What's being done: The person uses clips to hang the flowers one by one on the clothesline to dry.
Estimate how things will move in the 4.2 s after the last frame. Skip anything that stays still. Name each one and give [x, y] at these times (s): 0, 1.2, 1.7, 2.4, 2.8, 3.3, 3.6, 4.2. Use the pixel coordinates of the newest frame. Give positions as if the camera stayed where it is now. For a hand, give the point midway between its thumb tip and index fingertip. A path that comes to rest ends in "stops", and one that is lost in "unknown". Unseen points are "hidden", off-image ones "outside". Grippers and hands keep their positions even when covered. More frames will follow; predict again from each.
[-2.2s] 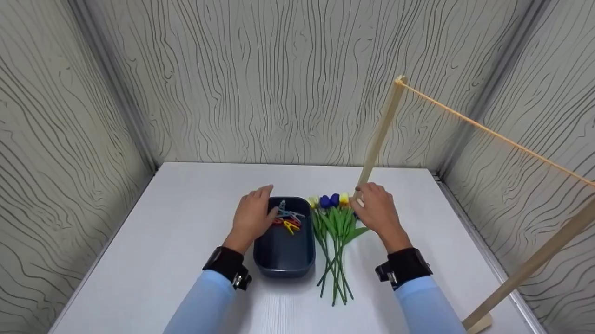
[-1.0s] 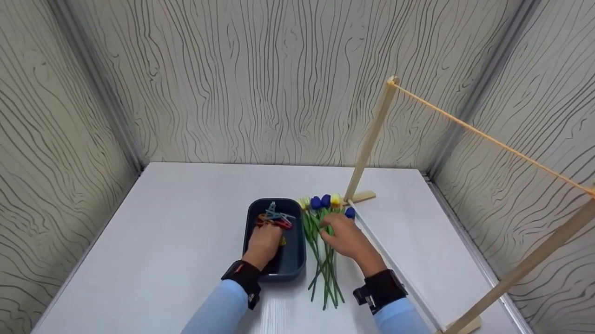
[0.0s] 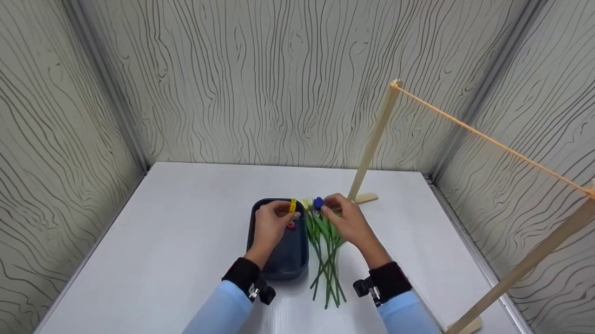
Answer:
yellow clip: [293, 206] [318, 197] [324, 202] [336, 203] [352, 204] [363, 202] [367, 203] [382, 160]
yellow tulip: [334, 238] [334, 238] [334, 238] [334, 238] [334, 238] [342, 224] [341, 221] [361, 171]
left hand: [304, 217] [326, 211] [323, 221] [336, 256] [339, 255] [342, 256] [343, 253] [361, 197]
right hand: [329, 213] [322, 206] [328, 197] [341, 198] [357, 200] [369, 199] [374, 199] [388, 162]

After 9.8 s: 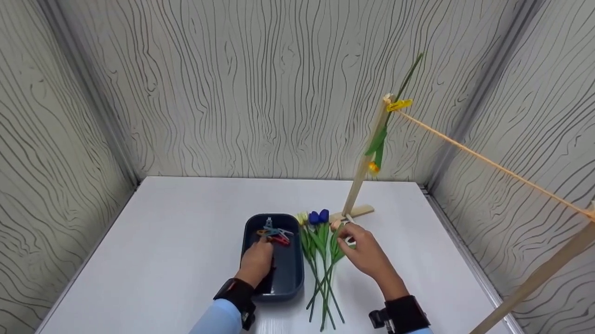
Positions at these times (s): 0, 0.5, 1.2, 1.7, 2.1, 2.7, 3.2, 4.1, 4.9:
red clip: hidden [278, 257] [283, 235] [294, 229] [302, 228] [308, 225] [310, 224] [327, 226] [333, 230]
left hand: [277, 265] [282, 263] [298, 243] [309, 233] [316, 234] [318, 237] [317, 237] [322, 259] [335, 284]
right hand: [344, 248] [344, 248] [326, 250] [315, 232] [313, 231] [314, 230] [314, 230] [334, 224] [339, 227]

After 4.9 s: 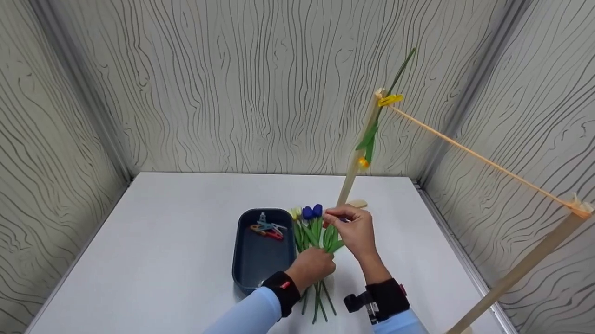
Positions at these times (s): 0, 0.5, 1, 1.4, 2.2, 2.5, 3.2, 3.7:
red clip: [325, 224] [325, 226] [329, 226] [337, 222] [344, 213] [349, 207] [374, 171] [414, 121]
pink tulip: [328, 246] [328, 246] [328, 243] [328, 248] [328, 205] [332, 195] [369, 146] [395, 126]
left hand: [328, 277] [325, 277] [333, 267] [336, 250] [339, 215] [344, 203] [377, 162] [400, 145]
right hand: [331, 221] [330, 225] [334, 223] [345, 218] [353, 210] [358, 205] [389, 169] [428, 116]

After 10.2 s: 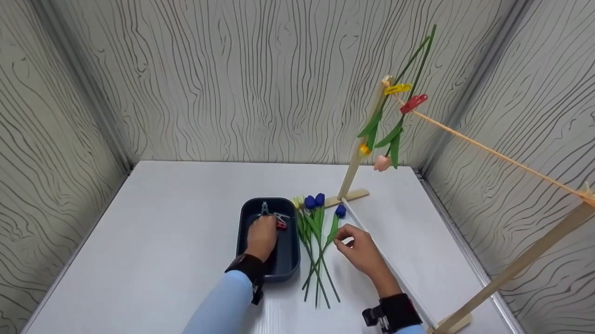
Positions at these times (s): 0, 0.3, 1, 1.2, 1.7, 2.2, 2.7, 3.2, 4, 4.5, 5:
light blue clip: hidden hidden [299, 221] [303, 223] [307, 224] [309, 221] [311, 219] [312, 223] [333, 221] [348, 229] [348, 236]
left hand: [281, 235] [282, 229] [303, 224] [309, 227] [313, 229] [318, 236] [319, 237] [322, 238] [330, 248] [330, 259] unknown
right hand: [342, 249] [339, 246] [322, 235] [316, 233] [312, 234] [314, 227] [316, 226] [316, 229] [341, 216] [356, 227] [356, 234]

